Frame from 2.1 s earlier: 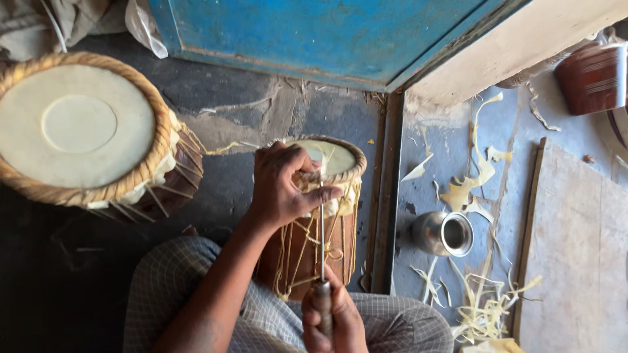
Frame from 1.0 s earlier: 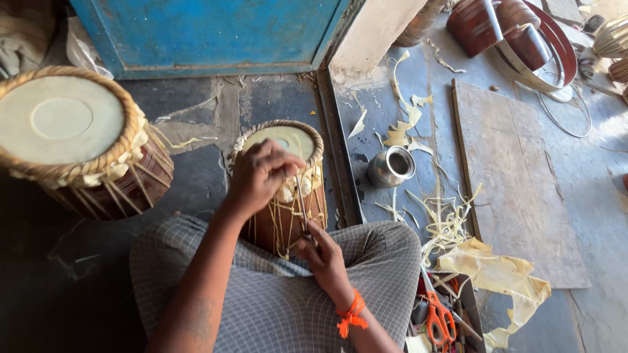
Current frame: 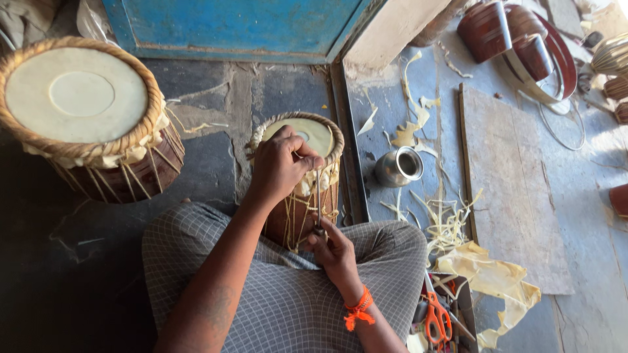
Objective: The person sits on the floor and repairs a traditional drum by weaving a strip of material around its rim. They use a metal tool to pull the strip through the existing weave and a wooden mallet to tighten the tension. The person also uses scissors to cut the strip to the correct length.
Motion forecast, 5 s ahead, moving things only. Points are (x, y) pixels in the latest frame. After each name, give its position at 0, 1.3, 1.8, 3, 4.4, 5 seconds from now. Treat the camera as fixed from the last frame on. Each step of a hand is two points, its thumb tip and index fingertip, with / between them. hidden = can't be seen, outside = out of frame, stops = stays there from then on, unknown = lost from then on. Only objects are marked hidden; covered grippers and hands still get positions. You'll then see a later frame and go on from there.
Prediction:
small brown drum with braided rim: (299, 176) (314, 168) (309, 162) (321, 156) (336, 179) (335, 162)
metal awl with wooden handle: (319, 214) (389, 208) (355, 323) (353, 315) (369, 322) (494, 195)
thin rawhide weaving strip: (323, 162) hidden hidden (355, 144) (342, 231) (352, 205)
left hand: (323, 162)/(309, 158) (366, 151)/(370, 141) (319, 129)/(323, 124) (339, 153)/(339, 141) (343, 199)/(346, 196) (356, 211)/(346, 191)
right hand: (311, 238)/(314, 215) (359, 228)/(370, 217) (327, 327)/(327, 304) (332, 166)/(345, 167) (378, 341)/(363, 318) (540, 215)/(532, 170)

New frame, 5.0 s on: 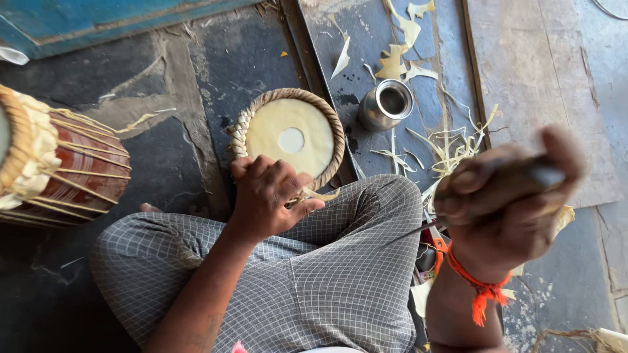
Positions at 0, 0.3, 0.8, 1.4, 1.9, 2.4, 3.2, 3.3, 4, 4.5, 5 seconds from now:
small brown drum with braided rim: (287, 149) (291, 142) (290, 138) (279, 139) (279, 134) (281, 135) (297, 154) (287, 151) (284, 138) (283, 142) (280, 137)
metal awl with wooden handle: (471, 204) (425, 144) (366, 80) (233, 36) (260, 41) (268, 42) (266, 82) (263, 81) (364, 128) (408, 188) (416, 192)
left hand: (324, 204)/(309, 181) (313, 183)/(309, 180) (314, 184)/(312, 173) (313, 182)/(307, 170) (310, 174)/(304, 167) (311, 174)/(305, 169) (309, 171)/(301, 168) (307, 173)/(300, 172) (307, 177)/(298, 173) (317, 197)/(307, 179) (319, 190)/(304, 178)
right hand: (550, 209)/(544, 134) (584, 126)/(501, 127) (504, 50)/(408, 63) outside/(224, 22) outside/(276, 25) outside/(285, 23) (319, 22)/(303, 52) (320, 21)/(306, 53) (481, 101)/(460, 131) (469, 224)/(417, 194) (475, 237)/(433, 190)

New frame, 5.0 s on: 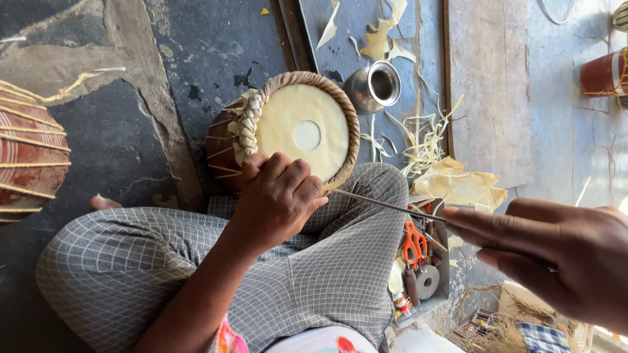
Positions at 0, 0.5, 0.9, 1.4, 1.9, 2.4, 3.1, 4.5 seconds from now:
small brown drum with braided rim: (286, 137) (289, 136) (288, 130) (283, 135) (251, 123) (249, 127) (294, 134) (303, 147)
metal awl with wooden handle: (437, 218) (441, 224) (418, 233) (412, 216) (341, 190) (308, 213) (323, 243) (323, 243)
thin rawhide weaving strip: hidden hidden hidden (339, 159) hidden hidden (327, 178) (328, 193)
left hand: (326, 202)/(314, 189) (324, 200)/(318, 183) (325, 193)/(321, 179) (327, 186)/(320, 166) (297, 149)/(279, 117) (278, 148)/(257, 113) (320, 182)/(340, 166) (319, 191)/(316, 187)
right hand: (488, 266)/(449, 214) (463, 252)/(437, 207) (432, 259)/(419, 223) (415, 233)/(411, 208) (340, 215)/(332, 183) (322, 219)/(313, 235) (333, 197)/(338, 172) (337, 188)/(338, 183)

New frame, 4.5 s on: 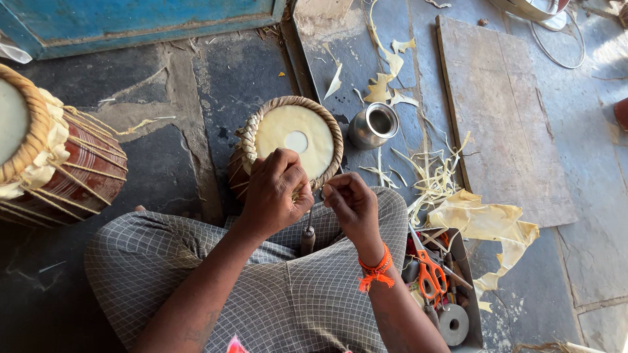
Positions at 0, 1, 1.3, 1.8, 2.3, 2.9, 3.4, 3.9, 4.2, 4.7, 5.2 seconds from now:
small brown drum with braided rim: (289, 152) (264, 129) (285, 121) (291, 153) (288, 143) (294, 143) (291, 147) (290, 138) (289, 146) (290, 157) (285, 154)
metal awl with wooden handle: (309, 227) (296, 173) (321, 190) (333, 326) (333, 326) (333, 326) (333, 326) (333, 326) (333, 326) (363, 285) (371, 159)
thin rawhide weaving strip: (317, 191) hidden hidden (318, 188) (307, 198) (318, 198) (307, 201) (312, 181) (308, 199) (309, 206) (309, 206)
left hand: (306, 187)/(302, 182) (277, 103)/(268, 90) (305, 114)/(297, 99) (306, 181)/(307, 166) (305, 189)/(306, 174) (308, 194)/(311, 172) (303, 189)/(309, 172) (303, 178)/(311, 159) (302, 187)/(309, 168) (271, 165)/(242, 130) (269, 162)/(250, 125)
right hand: (327, 190)/(329, 186) (293, 192)/(293, 175) (321, 204)/(319, 192) (337, 286)/(331, 269) (313, 191)/(324, 183) (322, 199)/(328, 188) (309, 193)/(313, 190) (308, 186)/(308, 189) (310, 216)/(313, 210) (361, 268)/(352, 281) (337, 154)/(333, 173)

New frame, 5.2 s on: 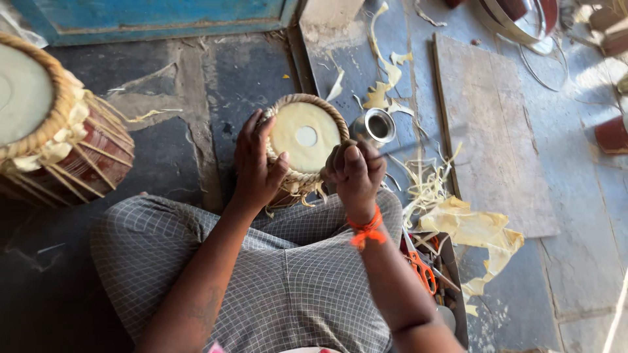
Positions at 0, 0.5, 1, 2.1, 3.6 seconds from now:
small brown drum with braided rim: (299, 147) (298, 148) (301, 149) (309, 148) (304, 123)
metal awl with wooden handle: (378, 157) (364, 165) (390, 167) (396, 137) (333, 103)
left hand: (284, 154)/(270, 119) (283, 154)/(268, 120) (279, 155)/(270, 124) (282, 159)/(272, 128) (312, 143)/(315, 126)
right hand: (352, 147)/(345, 165) (356, 152)/(352, 173) (353, 170)/(351, 181) (392, 134)/(399, 122) (375, 7)/(357, 25)

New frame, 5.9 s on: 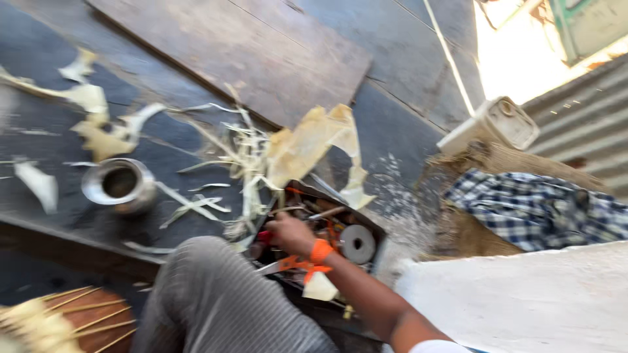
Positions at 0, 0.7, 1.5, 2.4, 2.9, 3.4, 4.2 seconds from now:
small brown drum with braided rim: (64, 324) outside (1, 313) hidden hidden outside outside
small red cloth: (265, 237) (159, 149) (110, 163) (107, 197) (118, 174) (127, 176) (47, 344)
left hand: (35, 323)/(36, 313) outside (55, 284)/(7, 269) unknown
right hand: (271, 244)/(268, 229) (156, 159)/(144, 143) (105, 166)/(112, 162) (109, 194)/(100, 180) (116, 177)/(113, 163) (129, 194)/(123, 174) (55, 328)/(38, 349)

